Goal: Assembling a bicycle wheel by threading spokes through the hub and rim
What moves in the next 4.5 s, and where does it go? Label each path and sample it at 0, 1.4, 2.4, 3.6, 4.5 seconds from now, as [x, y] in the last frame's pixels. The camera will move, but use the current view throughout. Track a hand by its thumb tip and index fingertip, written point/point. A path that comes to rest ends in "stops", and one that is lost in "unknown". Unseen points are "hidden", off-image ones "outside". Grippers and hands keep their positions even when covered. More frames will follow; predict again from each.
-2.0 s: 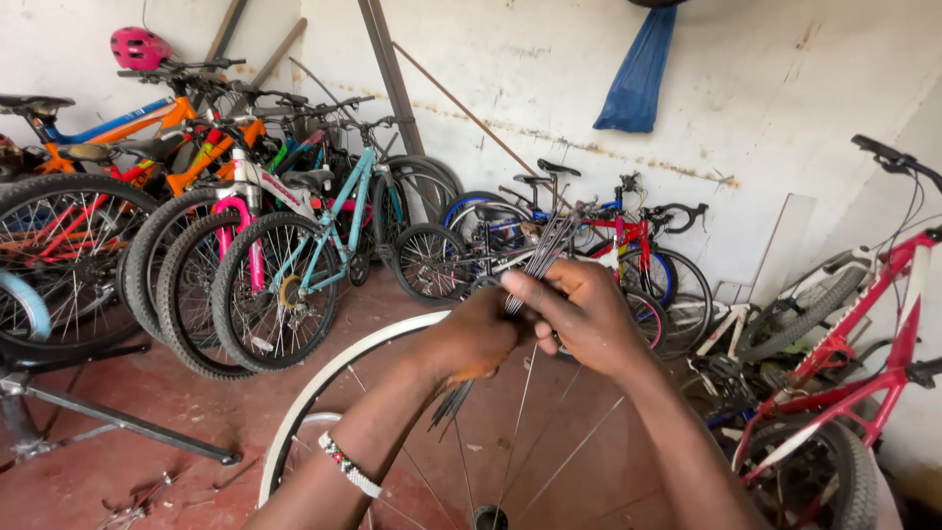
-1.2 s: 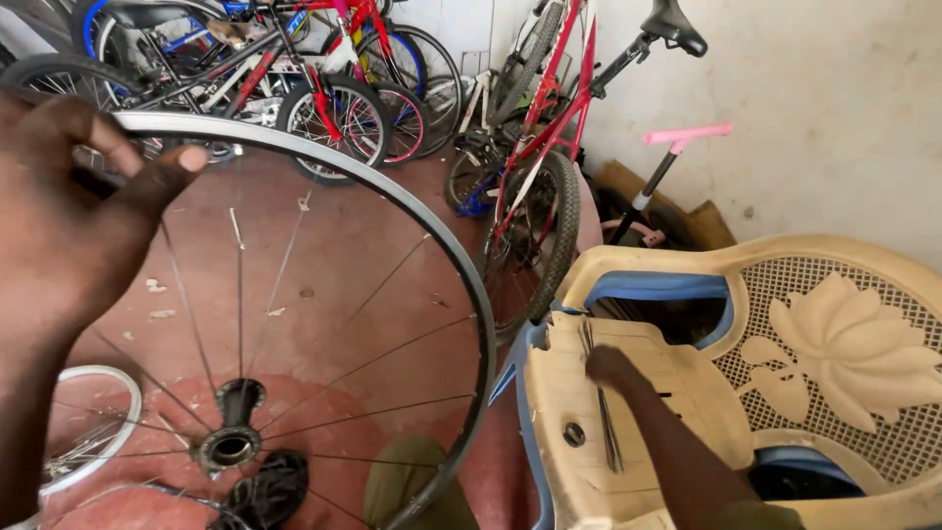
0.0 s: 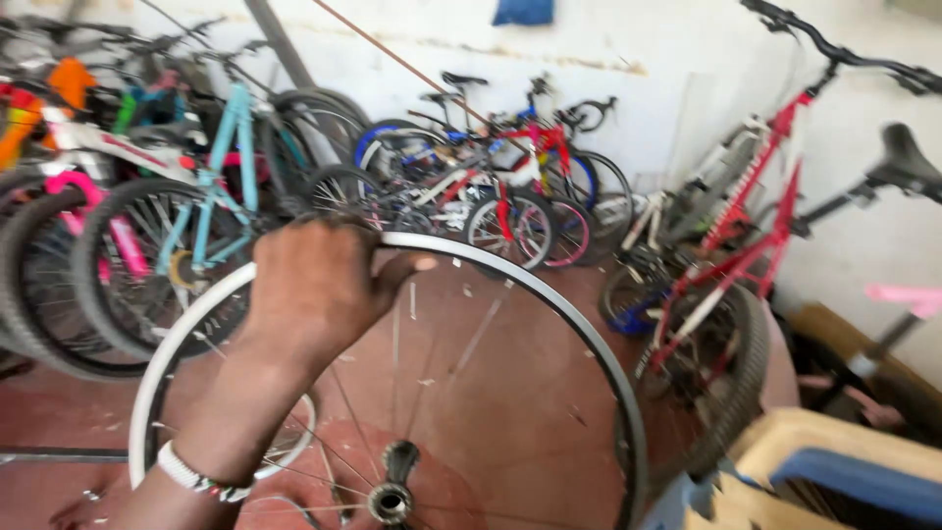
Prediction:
silver-rimmed bicycle wheel with black hub: [395, 471] [327, 502] [344, 453] outside [318, 493]
small bunch of spokes: hidden [195, 103] [308, 123] [185, 246] [311, 368]
left hand: [434, 257]/[354, 282] [296, 184]/[305, 186] [325, 121]/[342, 138] [240, 254]/[240, 272] [348, 367]/[352, 385]
right hand: [710, 481]/[707, 485] [202, 116]/[208, 133] [359, 187]/[364, 195] [318, 240]/[320, 264] [356, 238]/[375, 272]

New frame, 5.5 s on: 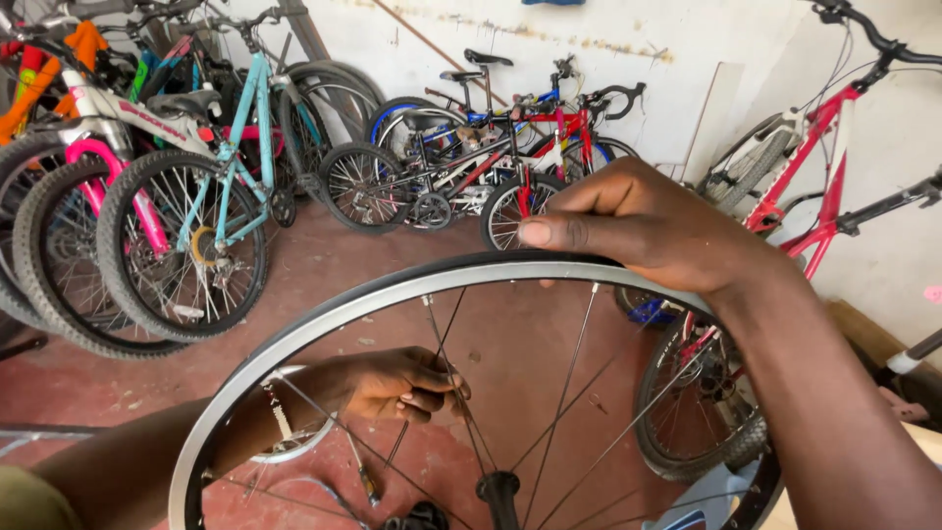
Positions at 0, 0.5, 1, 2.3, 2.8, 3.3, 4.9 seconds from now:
silver-rimmed bicycle wheel with black hub: [500, 489] [482, 483] [491, 529] [483, 460] [493, 472] [492, 498] [506, 524]
small bunch of spokes: [431, 368] [483, 398] [476, 415] [398, 222] hidden hidden [447, 197]
left hand: [458, 383]/[461, 400] [493, 434]/[482, 447] [494, 449]/[480, 448] [426, 183]/[432, 241] [451, 221]/[460, 211] [462, 227]/[451, 238] [461, 244]/[456, 246]
right hand: [524, 238]/[585, 272] [501, 239]/[557, 269] [648, 390]/[639, 415] unknown

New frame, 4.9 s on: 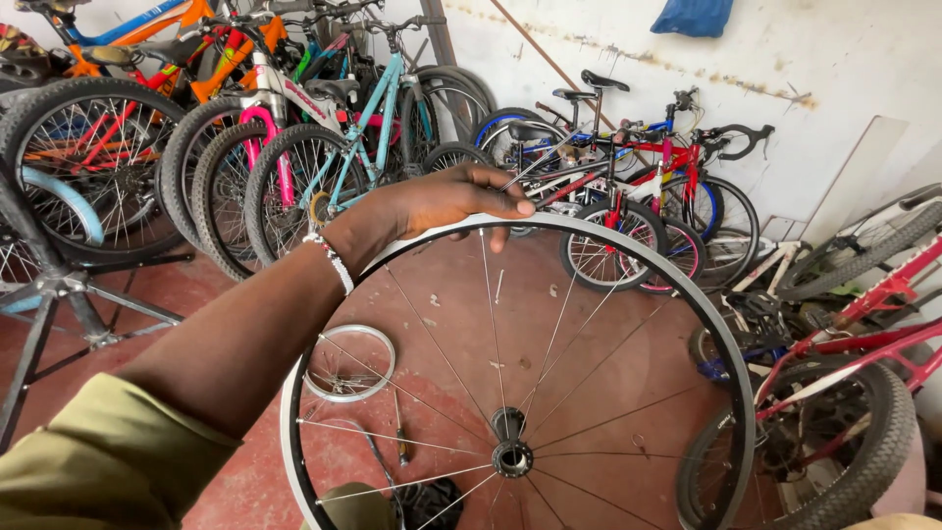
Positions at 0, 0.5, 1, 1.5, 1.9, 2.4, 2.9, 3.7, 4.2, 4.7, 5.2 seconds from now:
silver-rimmed bicycle wheel with black hub: [509, 439] [510, 451] [507, 458] [498, 433] [502, 418] [498, 414] [504, 422] [505, 432] [508, 429] stops
small bunch of spokes: [523, 174] [522, 183] [531, 176] hidden hidden hidden hidden hidden hidden hidden [494, 195]
left hand: [525, 212]/[521, 215] [531, 216]/[532, 214] [538, 216]/[527, 222] [523, 244]/[516, 239] [519, 261]/[541, 249] [525, 258]/[537, 246] [539, 256]/[504, 245] [536, 260]/[529, 262] [542, 271]/[536, 255] [531, 256]/[535, 247] [536, 247]/[522, 187]

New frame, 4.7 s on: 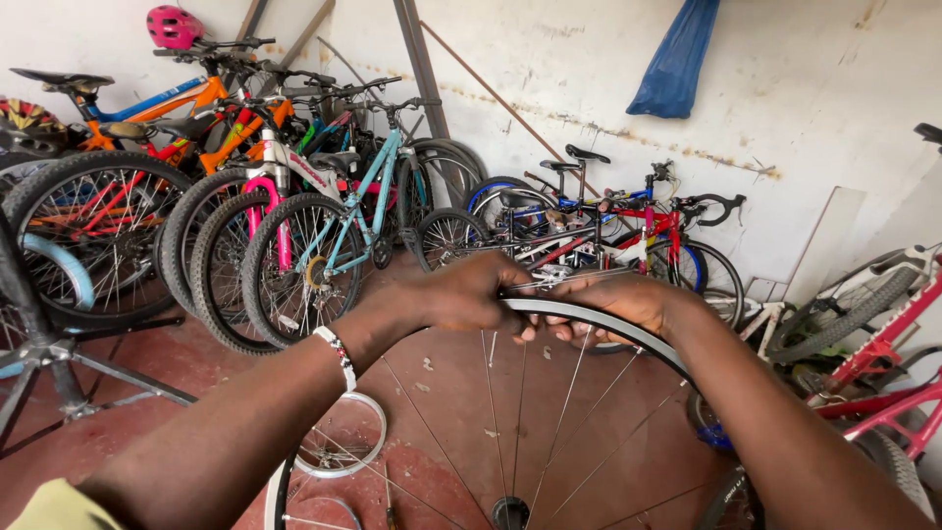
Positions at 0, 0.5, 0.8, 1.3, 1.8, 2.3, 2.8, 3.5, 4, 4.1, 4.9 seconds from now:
silver-rimmed bicycle wheel with black hub: [509, 511] [506, 510] [513, 514] [515, 511] outside outside [516, 522] outside outside outside outside
small bunch of spokes: hidden [488, 277] [457, 268] [376, 273] [408, 505] outside [481, 507] [469, 472] [456, 451] [438, 444] [407, 404]
left hand: [524, 335]/[528, 326] [529, 326]/[515, 270] [521, 327]/[509, 281] [408, 244]/[412, 280] [434, 509]/[448, 485] outside outside/[487, 525] [497, 512]/[511, 504] [444, 457]/[455, 454] [436, 456]/[440, 455] [438, 413]/[448, 414]
right hand: [541, 313]/[548, 321] [545, 324]/[545, 320] [548, 329]/[549, 328] [555, 326]/[548, 327] [558, 321]/[539, 334] [561, 315]/[546, 334] [613, 308]/[611, 327] [564, 275]/[543, 276] [530, 328]/[530, 328] [527, 334]/[530, 332] [536, 361]/[531, 351]

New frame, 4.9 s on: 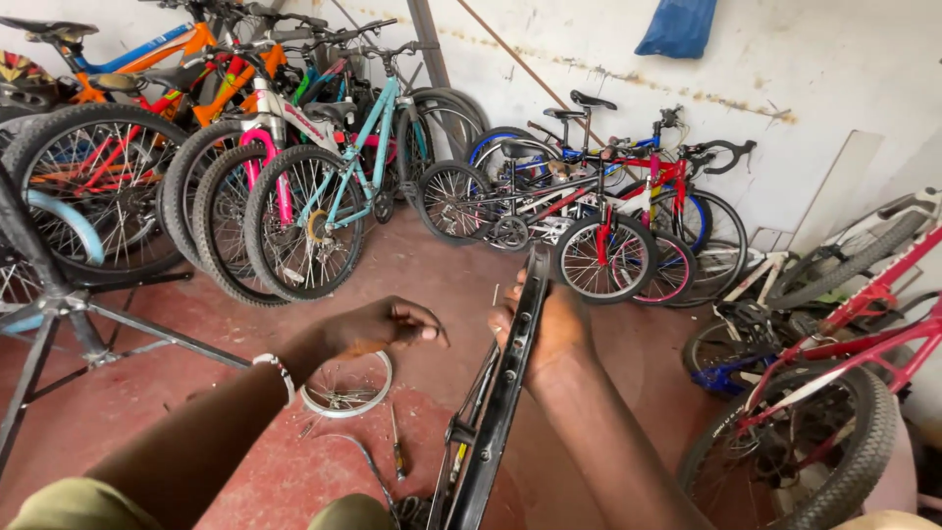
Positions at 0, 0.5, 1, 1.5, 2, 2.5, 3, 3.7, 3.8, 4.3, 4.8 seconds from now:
silver-rimmed bicycle wheel with black hub: [486, 427] [521, 393] [493, 408] [477, 425] [474, 419] [478, 415] [479, 405] [476, 393] stops
single thin metal spoke: hidden hidden [512, 311] [499, 324] [498, 305] [503, 309] [501, 313] [496, 316] [497, 319] [495, 318] [489, 325]
left hand: [434, 335]/[443, 336] [546, 315]/[550, 277] [551, 182]/[540, 191] [524, 218]/[503, 221] [536, 202]/[479, 233] [536, 207]/[490, 236] [530, 210]/[476, 235] [518, 198]/[469, 237] [517, 200]/[470, 238] [511, 205]/[467, 242] [498, 202]/[454, 243]
right hand: [523, 282]/[518, 272] [591, 267]/[585, 260] [545, 420]/[506, 446] [513, 430]/[490, 428] [508, 447]/[505, 466] [578, 411]/[576, 411] [519, 347]/[513, 341] [493, 357]/[518, 366] [492, 366]/[512, 362] [474, 387]/[510, 401] [488, 400]/[492, 416]

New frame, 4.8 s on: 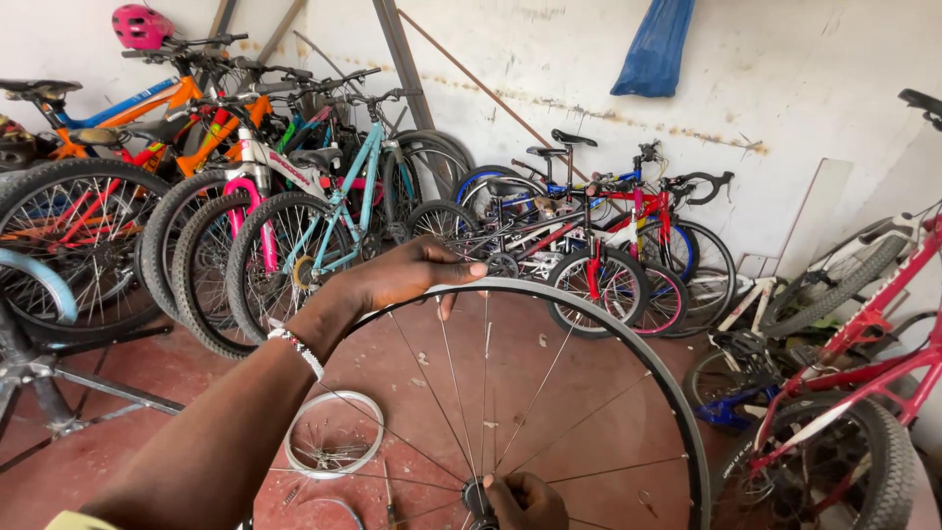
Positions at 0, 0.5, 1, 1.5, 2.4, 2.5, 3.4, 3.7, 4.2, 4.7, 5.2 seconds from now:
silver-rimmed bicycle wheel with black hub: [478, 501] [481, 515] [477, 506] [487, 509] [483, 501] [482, 500] [488, 501] [485, 500] [486, 510] [483, 512] [488, 526]
small bunch of spokes: hidden hidden hidden hidden hidden hidden hidden hidden [523, 346] [535, 357] [495, 363]
single thin metal spoke: [484, 390] [502, 407] [524, 393] [520, 396] [515, 390] [514, 390] [528, 384] [521, 396] [521, 393] stops
left hand: [488, 271]/[441, 316] [489, 279]/[441, 319] [517, 271]/[460, 251] [528, 319]/[536, 318] [525, 314]/[516, 317] [523, 313]/[513, 316] [566, 281]/[506, 279] [527, 295]/[531, 301] [545, 310]/[542, 297] [552, 365]/[538, 349] [531, 351]/[544, 336]
right hand: [487, 479]/[492, 497] [489, 456]/[494, 472] [495, 457]/[499, 468] [496, 458]/[500, 469] [495, 452]/[498, 466] [494, 450]/[495, 463] [511, 446]/[504, 458] [506, 439]/[501, 451] [514, 437]/[515, 442] [542, 412]/[527, 393] [548, 428]/[530, 475]

